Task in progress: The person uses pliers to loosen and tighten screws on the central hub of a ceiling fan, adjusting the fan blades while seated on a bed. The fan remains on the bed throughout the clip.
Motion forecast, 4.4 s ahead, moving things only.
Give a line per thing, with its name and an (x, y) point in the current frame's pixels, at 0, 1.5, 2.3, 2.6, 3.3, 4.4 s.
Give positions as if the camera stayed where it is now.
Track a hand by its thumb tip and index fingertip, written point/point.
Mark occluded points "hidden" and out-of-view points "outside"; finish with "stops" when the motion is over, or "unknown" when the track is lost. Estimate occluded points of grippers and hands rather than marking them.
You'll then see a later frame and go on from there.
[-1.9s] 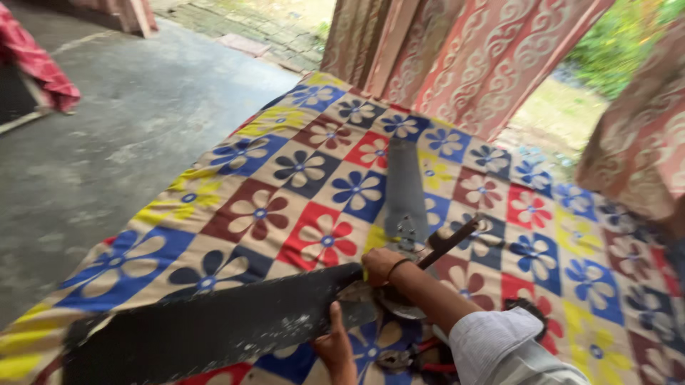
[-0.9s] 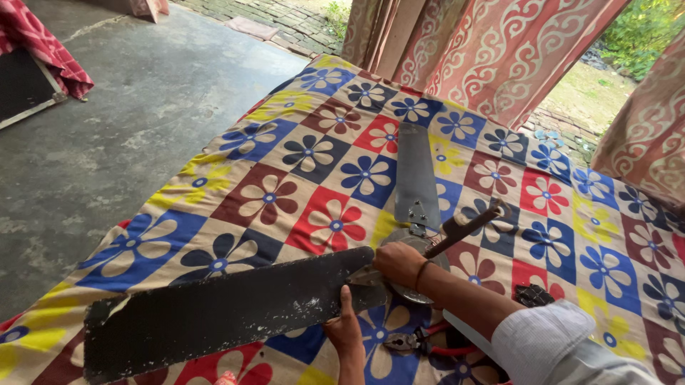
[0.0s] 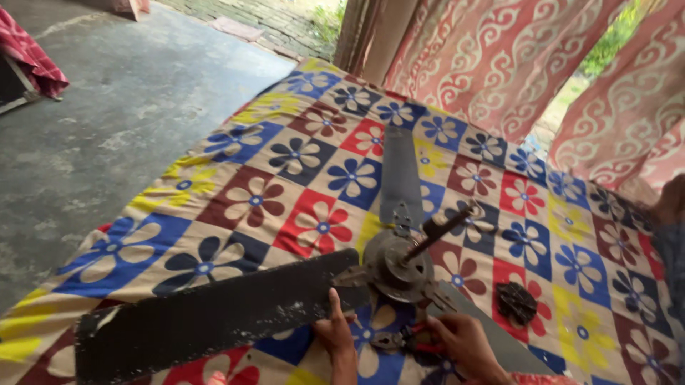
black three-blade ceiling fan: (398, 265) (404, 284) (399, 191) (391, 197) (385, 208) (370, 226)
red-handled pliers: (407, 340) (407, 340) (407, 340) (409, 363) (390, 381) (362, 338)
left hand: (336, 292)/(338, 296) (405, 276)/(378, 259) (404, 211)/(355, 160) (393, 220)/(344, 174) (383, 231)/(337, 179) (335, 258)/(319, 212)
right hand: (432, 321)/(430, 333) (394, 346)/(398, 358) (402, 374)/(403, 327) (406, 379)/(405, 343) (382, 379)/(386, 381) (352, 353)/(340, 335)

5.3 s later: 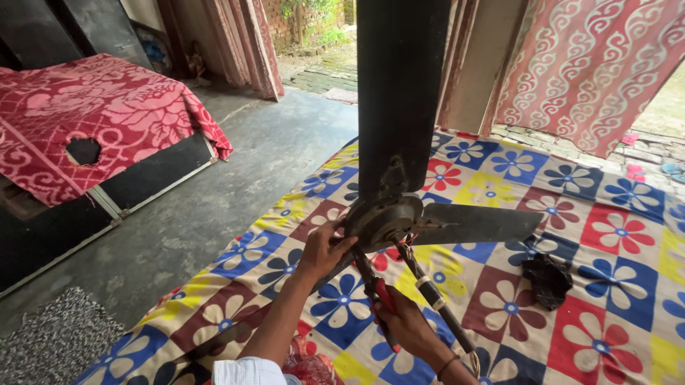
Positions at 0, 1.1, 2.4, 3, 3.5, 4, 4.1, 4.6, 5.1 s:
red-handled pliers: (375, 289) (386, 298) (379, 299) (381, 310) (372, 296) (361, 296) (360, 296) (370, 296) (357, 294)
right hand: (376, 304)/(376, 300) (388, 315)/(393, 298) (385, 307)/(375, 301) (379, 324)/(381, 306) (380, 314)/(386, 289) (379, 315)/(380, 297) (385, 312)/(381, 296) (390, 317)/(390, 295) (391, 319)/(387, 288)

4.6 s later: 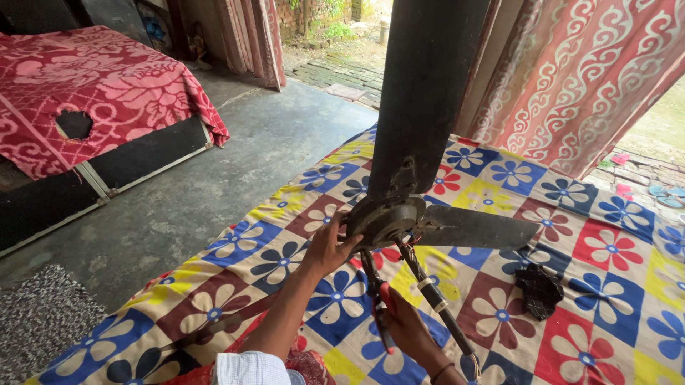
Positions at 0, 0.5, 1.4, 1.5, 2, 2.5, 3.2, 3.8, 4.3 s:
black three-blade ceiling fan: (385, 220) (385, 219) (384, 219) (385, 222) (386, 222) (386, 224) (386, 231) (414, 268) (413, 212)
red-handled pliers: (378, 291) (369, 289) (371, 335) stops
left hand: (361, 235)/(351, 214) (363, 235)/(352, 215) (362, 235)/(353, 214) (362, 234)/(353, 213) (363, 233)/(354, 215) (356, 226)/(354, 218) (372, 251)/(355, 225) (328, 296)/(372, 287) (356, 226)/(372, 214)
right hand: (384, 313)/(386, 291) (385, 315)/(384, 284) (364, 255)/(363, 250) (363, 257)/(360, 249) (364, 254)/(364, 251) (358, 256)/(359, 252) (417, 284)/(443, 280) (425, 347)/(429, 347) (428, 277)/(429, 266)

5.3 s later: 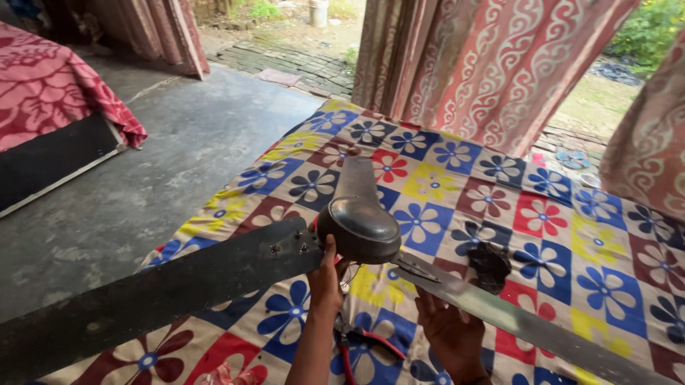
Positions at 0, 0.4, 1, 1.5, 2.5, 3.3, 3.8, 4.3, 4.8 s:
black three-blade ceiling fan: (360, 229) (390, 234) (407, 246) (404, 244) (419, 241) (419, 248) (422, 247) (401, 240) (408, 241)
crumpled black cloth: (488, 265) (488, 265) (488, 265) (488, 265) (319, 246) (257, 257) (375, 256) (427, 245) (452, 277)
left hand: (331, 238)/(321, 227) (370, 242)/(355, 228) (405, 253)/(383, 236) (395, 288)/(380, 269) (281, 290)/(311, 246) (322, 301)/(308, 255) (318, 294)/(312, 241) (400, 290)/(374, 266) (393, 271)/(388, 255)
right hand: (471, 297)/(451, 281) (473, 309)/(457, 292) (459, 320)/(448, 308) (453, 320)/(444, 327) (340, 279)/(331, 242) (291, 294)/(267, 257) (387, 284)/(377, 262) (435, 254)/(432, 244) (452, 288)/(458, 276)

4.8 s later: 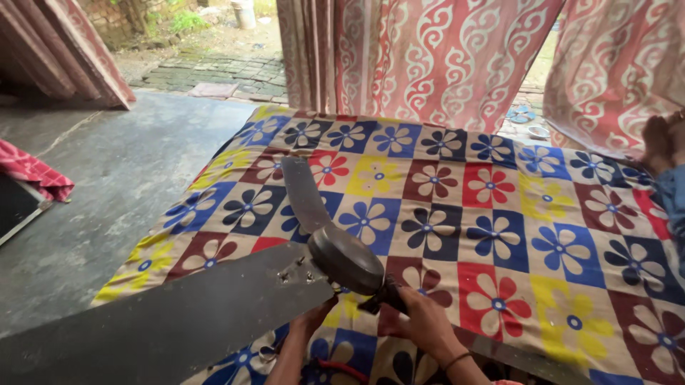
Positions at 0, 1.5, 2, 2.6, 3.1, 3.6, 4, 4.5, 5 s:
black three-blade ceiling fan: (347, 259) (240, 255) (319, 277) (322, 273) (320, 288) (316, 309) (319, 314) stops
crumpled black cloth: (387, 296) (378, 268) (450, 270) (388, 319) (423, 354) (433, 362) (435, 370) (407, 375) outside
left hand: (339, 295)/(331, 279) (213, 237)/(211, 237) (310, 247)/(308, 249) (221, 350)/(234, 370) (197, 375)/(205, 373) outside outside outside outside
right hand: (389, 309)/(394, 293) (390, 271)/(395, 262) (452, 277)/(462, 277) (396, 308)/(392, 314) (445, 321)/(433, 318) (451, 348)/(442, 344) (446, 346)/(441, 340) (424, 351)/(418, 359) outside

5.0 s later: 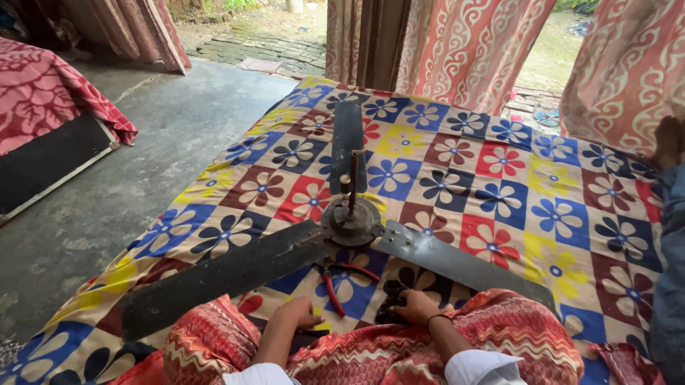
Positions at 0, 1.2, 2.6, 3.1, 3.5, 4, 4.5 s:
crumpled black cloth: (394, 302) (431, 275) hidden hidden (405, 275) (279, 230) (225, 244)
left hand: (326, 318)/(308, 324) (332, 308)/(333, 297) (402, 366)/(392, 362) (351, 269)/(353, 269) (270, 263)/(278, 272) (257, 273)/(266, 271) (269, 275)/(276, 272)
right hand: (390, 308)/(400, 300) (437, 270)/(439, 266) (428, 347)/(434, 333) (429, 343)/(435, 334) (413, 252)/(400, 258) (279, 238)/(274, 229) (228, 283)/(218, 269)

